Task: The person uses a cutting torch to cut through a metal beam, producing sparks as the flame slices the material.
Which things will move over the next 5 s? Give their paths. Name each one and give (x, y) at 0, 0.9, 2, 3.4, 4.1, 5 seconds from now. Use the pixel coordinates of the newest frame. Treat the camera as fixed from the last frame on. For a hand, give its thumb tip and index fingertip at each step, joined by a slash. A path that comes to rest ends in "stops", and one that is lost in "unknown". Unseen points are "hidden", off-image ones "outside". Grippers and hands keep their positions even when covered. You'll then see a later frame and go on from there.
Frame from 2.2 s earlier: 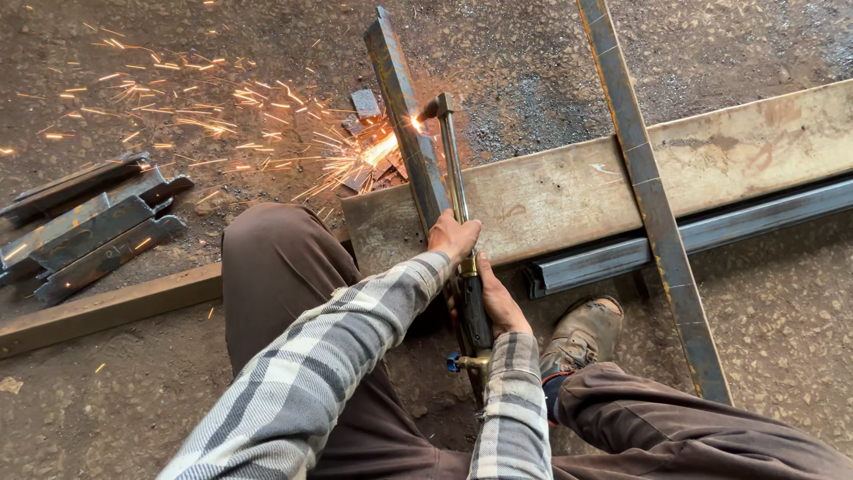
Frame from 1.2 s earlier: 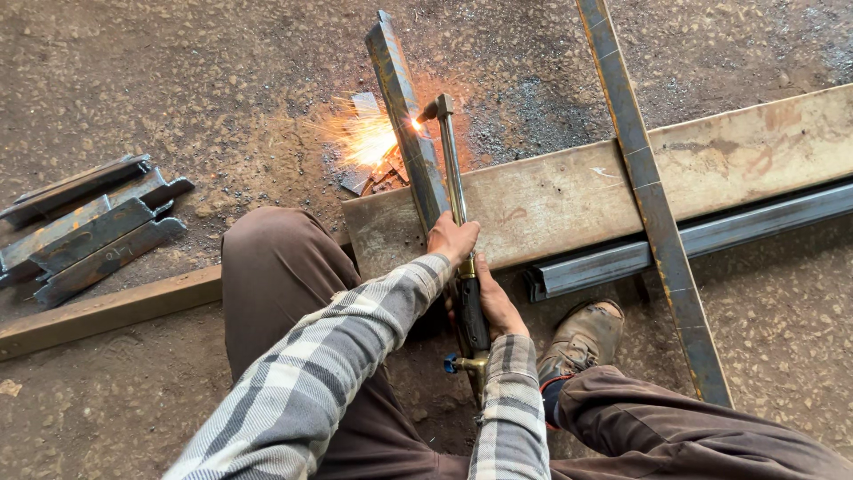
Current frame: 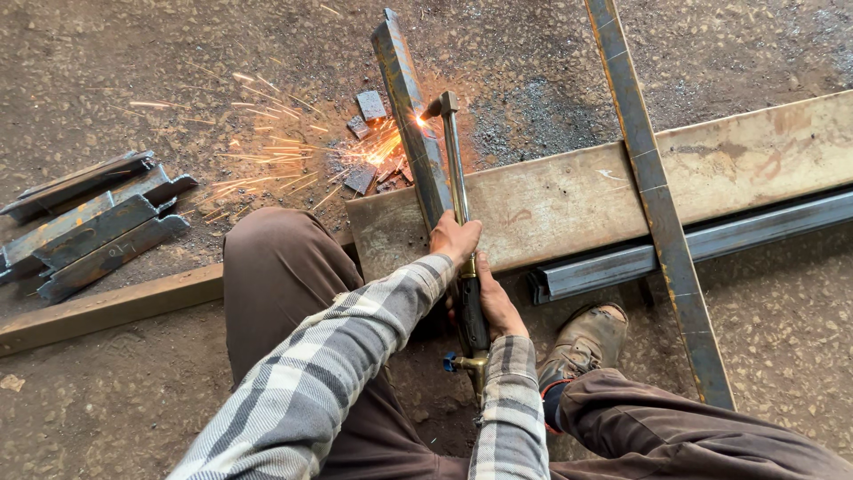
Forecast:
metal gas cutting torch: (462, 219) (461, 217) (462, 218) (404, 226) stops
left hand: (474, 223)/(462, 222) (474, 223)/(462, 223) (473, 222)/(457, 216) (404, 220)/(411, 228) stops
right hand: (485, 254)/(452, 286) (483, 252)/(452, 285) (484, 252)/(454, 288) (416, 285)/(413, 299) (408, 291)/(429, 291) (414, 287)/(437, 287)

